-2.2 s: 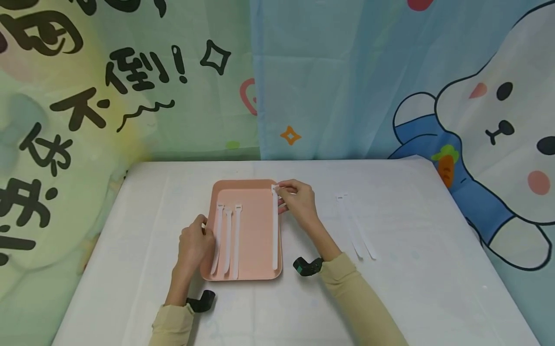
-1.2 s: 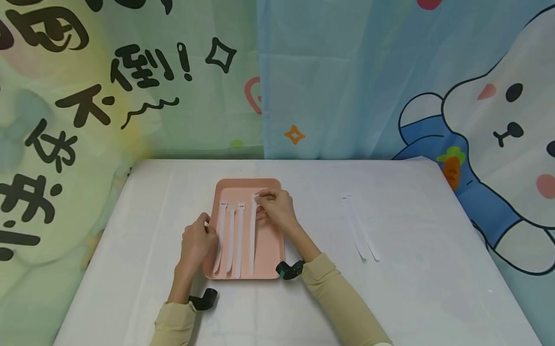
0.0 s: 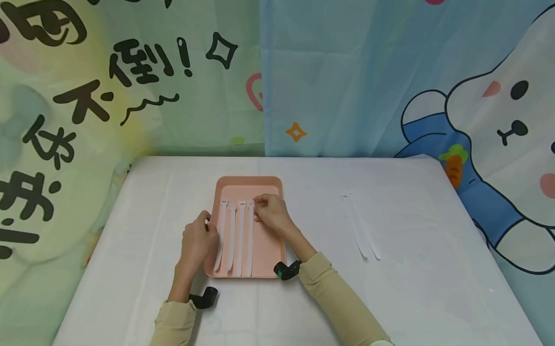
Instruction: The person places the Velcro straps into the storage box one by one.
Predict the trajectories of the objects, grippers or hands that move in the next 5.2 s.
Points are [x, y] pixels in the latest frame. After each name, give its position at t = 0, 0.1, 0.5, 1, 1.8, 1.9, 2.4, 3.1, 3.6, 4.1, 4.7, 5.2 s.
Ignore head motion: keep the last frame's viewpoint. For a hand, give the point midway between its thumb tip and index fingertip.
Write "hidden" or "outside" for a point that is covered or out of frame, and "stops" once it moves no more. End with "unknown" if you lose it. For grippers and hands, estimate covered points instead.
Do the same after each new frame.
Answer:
white Velcro strap: [354, 227] [354, 227] [354, 227] [354, 227] [354, 227] [354, 227] [354, 227] [354, 227] [354, 227] [354, 229] [349, 227] [336, 228]
right hand: [267, 202] [267, 201] [267, 201] [273, 200] [307, 202] [313, 202] [341, 202] [361, 197] [360, 195] [357, 195] [355, 190] [345, 188]

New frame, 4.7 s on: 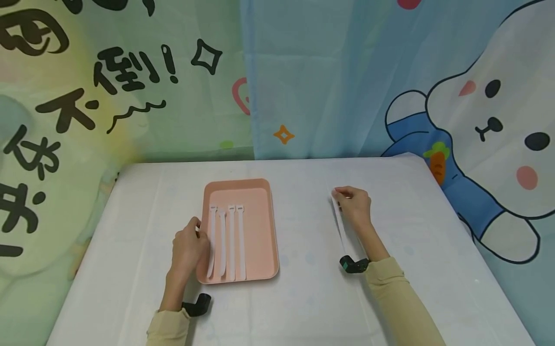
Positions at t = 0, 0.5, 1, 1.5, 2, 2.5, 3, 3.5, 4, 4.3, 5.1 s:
white Velcro strap: [338, 226] [325, 228] [313, 228] [299, 226] [281, 228] [267, 233] [256, 236] [254, 240] stops
right hand: [344, 190] [334, 188] [322, 188] [308, 187] [292, 187] [275, 191] [265, 196] [260, 201] [260, 205] [261, 206] [267, 203]

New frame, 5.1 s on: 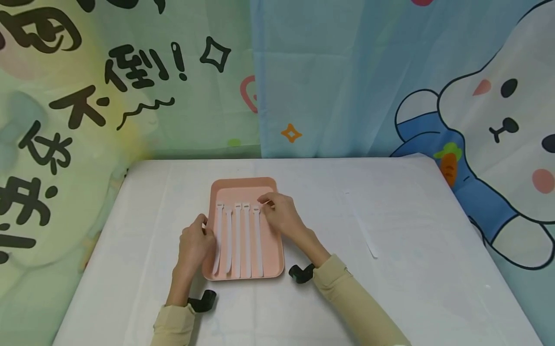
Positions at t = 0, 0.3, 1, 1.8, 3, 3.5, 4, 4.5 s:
white Velcro strap: [361, 225] [361, 225] [361, 225] hidden [355, 226] [349, 224] [338, 224] [315, 227]
right hand: [273, 201] [283, 198] [325, 200] [359, 193] [355, 192] [345, 187] [334, 185] [321, 184]

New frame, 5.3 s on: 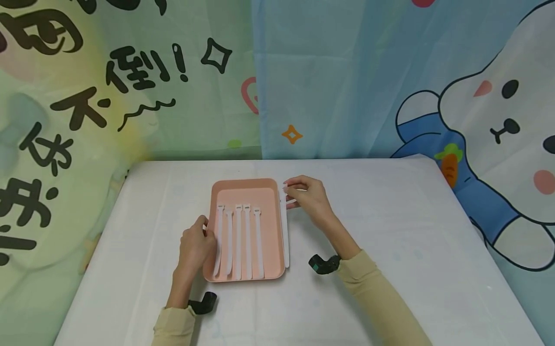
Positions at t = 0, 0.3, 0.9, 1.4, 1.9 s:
white Velcro strap: [284, 227] [280, 224] [272, 222] [271, 230] [269, 238]
right hand: [296, 186] [288, 185] [284, 177] [281, 191] [277, 199]

